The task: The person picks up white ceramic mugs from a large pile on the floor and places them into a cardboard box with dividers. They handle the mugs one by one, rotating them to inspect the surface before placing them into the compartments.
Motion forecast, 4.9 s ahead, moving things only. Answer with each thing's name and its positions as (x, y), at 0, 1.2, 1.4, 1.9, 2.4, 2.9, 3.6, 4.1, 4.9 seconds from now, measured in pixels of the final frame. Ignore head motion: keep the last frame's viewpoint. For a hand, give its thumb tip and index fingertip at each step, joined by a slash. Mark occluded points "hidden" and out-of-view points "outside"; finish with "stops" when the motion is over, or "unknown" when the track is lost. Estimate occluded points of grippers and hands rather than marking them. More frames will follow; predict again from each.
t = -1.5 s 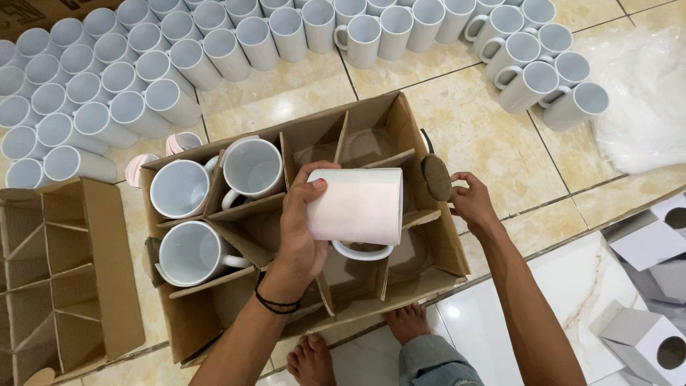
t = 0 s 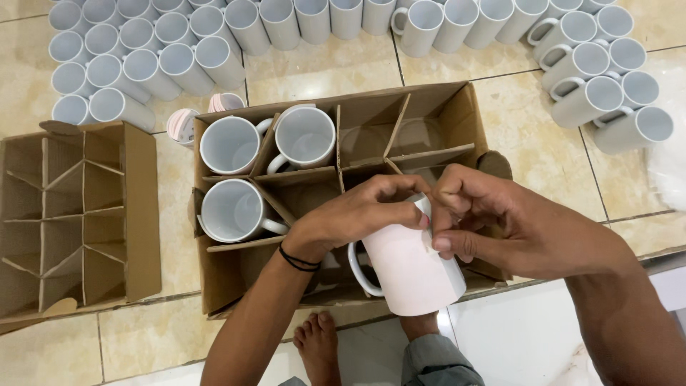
small piece of yellowish tape: (428, 242) hidden hidden hidden (431, 255) hidden hidden hidden (426, 257)
left hand: (422, 218)/(436, 217) (424, 225)/(422, 224) (423, 223)/(425, 222) (425, 229)/(426, 230) (423, 232)/(425, 230) (425, 230)/(426, 229) (426, 230)/(425, 229) (424, 228)/(430, 225) (425, 228)/(433, 221)
right hand: (438, 241)/(462, 228) (426, 250)/(462, 230) (425, 249)/(463, 227) (430, 257)/(457, 249) (434, 257)/(453, 252) (427, 258)/(449, 256) (425, 257)/(465, 237) (423, 254)/(460, 230) (428, 239)/(459, 223)

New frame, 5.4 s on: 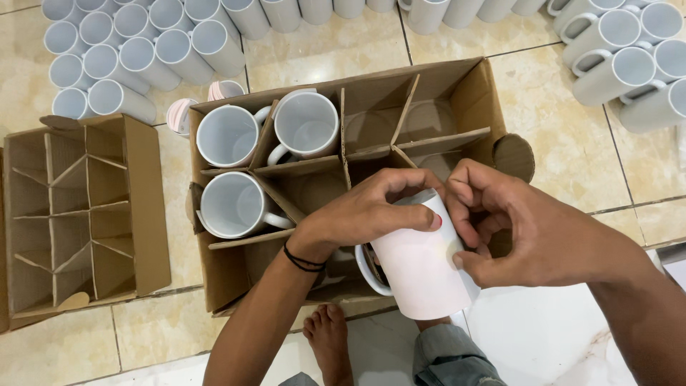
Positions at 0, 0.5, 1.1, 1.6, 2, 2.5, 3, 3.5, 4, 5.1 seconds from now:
white mug wrapped in pink paper: (424, 258) (426, 257) (427, 255) (427, 256) (427, 256) (429, 233) (427, 230) (455, 186) (445, 176) (266, 216)
small piece of yellowish tape: (450, 254) (444, 238) (449, 242) (446, 237) (447, 245) (437, 216) (440, 209) hidden hidden hidden
left hand: (435, 219)/(449, 212) (435, 217)/(443, 211) (435, 213)/(441, 211) (435, 215)/(441, 211) (436, 214)/(440, 212) (422, 184)/(436, 181) (421, 179)/(435, 181) (395, 125)/(437, 159) (414, 233)/(377, 99) (275, 289)/(204, 180)
right hand: (452, 261)/(475, 217) (448, 232)/(476, 206) (450, 244)/(478, 206) (444, 230)/(479, 206) (453, 254)/(478, 214) (458, 297)/(445, 196) (460, 301)/(457, 198) (491, 223)/(485, 174) (524, 175)/(444, 164) (336, 226)/(345, 230)

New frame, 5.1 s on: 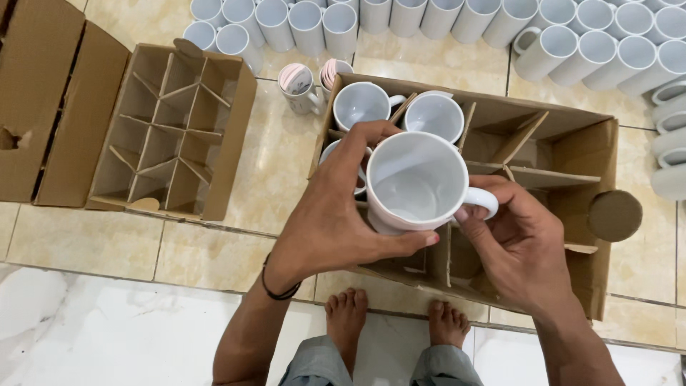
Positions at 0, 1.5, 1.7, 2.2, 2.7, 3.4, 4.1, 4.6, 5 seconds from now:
white mug wrapped in pink paper: (416, 184) (345, 228) (345, 228) (339, 228) stops
white ceramic mug: (340, 29) (340, 29) (340, 29) (340, 29) (340, 29) (341, 28) (338, 38) (340, 19) outside
left hand: (434, 241)/(401, 137) (353, 269)/(333, 195) (356, 267)/(334, 204) (355, 260)/(332, 199) (364, 247)/(335, 192) (324, 43)/(330, 32) (330, 53)/(334, 44) (317, 28)/(332, 30) outside
right hand: (461, 214)/(472, 220) (375, 269)/(382, 250) (375, 268)/(379, 248) (375, 268)/(377, 247) (377, 274)/(367, 247) (405, 268)/(394, 241) (429, 242)/(419, 219) (435, 239)/(431, 201) (445, 211)/(455, 151)

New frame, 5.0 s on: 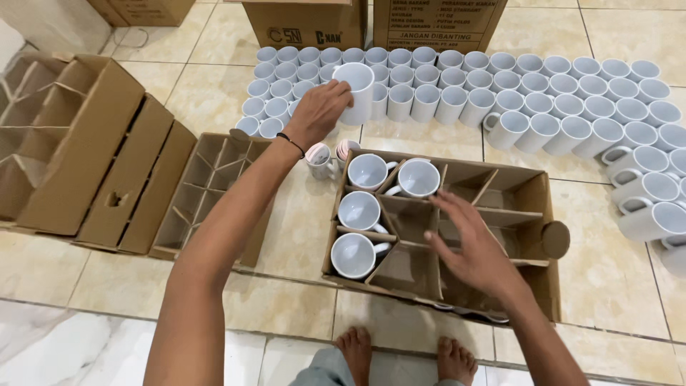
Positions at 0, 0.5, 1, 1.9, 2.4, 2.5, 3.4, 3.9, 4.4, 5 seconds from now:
white ceramic mug: (354, 92) (458, 159) (484, 250) (472, 252) (461, 258) (461, 259) (349, 156) (309, 111) (306, 131) (348, 118)
left hand: (339, 102)/(343, 105) (439, 171)/(441, 172) (464, 262)/(436, 176) (445, 257)/(451, 195) (451, 254)/(435, 219) (456, 262)/(441, 214) (343, 155)/(325, 135) (291, 103)/(287, 96) (293, 127)/(284, 115) (344, 120)/(334, 99)
right hand: (428, 240)/(430, 199) (435, 207)/(475, 128) (492, 271)/(483, 225) (513, 232)/(457, 266) (495, 264)/(477, 241) (493, 259)/(470, 251) (347, 143)/(347, 142) (358, 147)/(351, 147) (341, 142)/(339, 144) (417, 94)/(420, 93)

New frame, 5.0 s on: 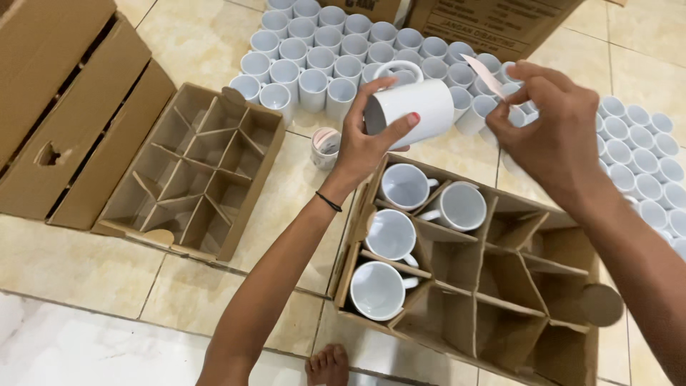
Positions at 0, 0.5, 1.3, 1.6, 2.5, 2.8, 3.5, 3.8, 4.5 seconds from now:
white ceramic mug: (411, 114) (531, 161) (562, 241) (565, 251) (574, 258) (576, 270) (560, 273) (556, 274) (548, 255)
pink paper sheet: (485, 75) (532, 164) (559, 259) (561, 266) (576, 262) (576, 271) (560, 273) (556, 274) (549, 250)
left hand: (414, 119)/(398, 83) (518, 181)/(507, 142) (538, 261)/(548, 212) (549, 266)/(556, 223) (565, 290)/(562, 184) (567, 297)/(578, 239) (546, 295)/(561, 239) (547, 295)/(556, 242) (525, 268)/(526, 220)
right hand: (506, 104)/(515, 105) (529, 221)/(520, 187) (552, 284)/(602, 257) (557, 296)/(587, 273) (576, 306)/(597, 256) (578, 316)/(596, 261) (565, 315)/(575, 262) (562, 315)/(567, 262) (627, 287)/(592, 240)

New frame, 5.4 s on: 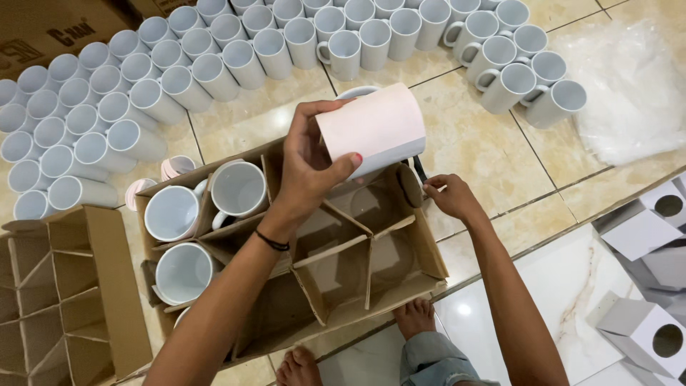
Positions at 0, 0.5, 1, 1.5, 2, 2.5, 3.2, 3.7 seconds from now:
white ceramic mug: (371, 131) (378, 127) (381, 131) (383, 131) (389, 134) stops
pink paper sheet: (369, 122) (376, 119) (380, 123) (383, 124) (389, 129) (390, 132) (381, 124) (384, 128)
small piece of yellowish tape: hidden hidden (430, 197) (473, 154) (395, 160) (393, 164) (387, 152) (386, 155)
left hand: (360, 158)/(339, 108) (365, 150)/(347, 105) (369, 155)/(352, 108) (370, 155)/(351, 111) (378, 162)/(358, 116) (384, 169)/(361, 119) (368, 155)/(352, 111) (366, 159)/(355, 119)
right hand: (423, 189)/(423, 185) (427, 186)/(428, 188) (428, 199)/(439, 194) (479, 155)/(508, 157) (403, 159)/(436, 163) (400, 160)/(436, 163) (399, 161)/(451, 147) (388, 154)/(447, 104)

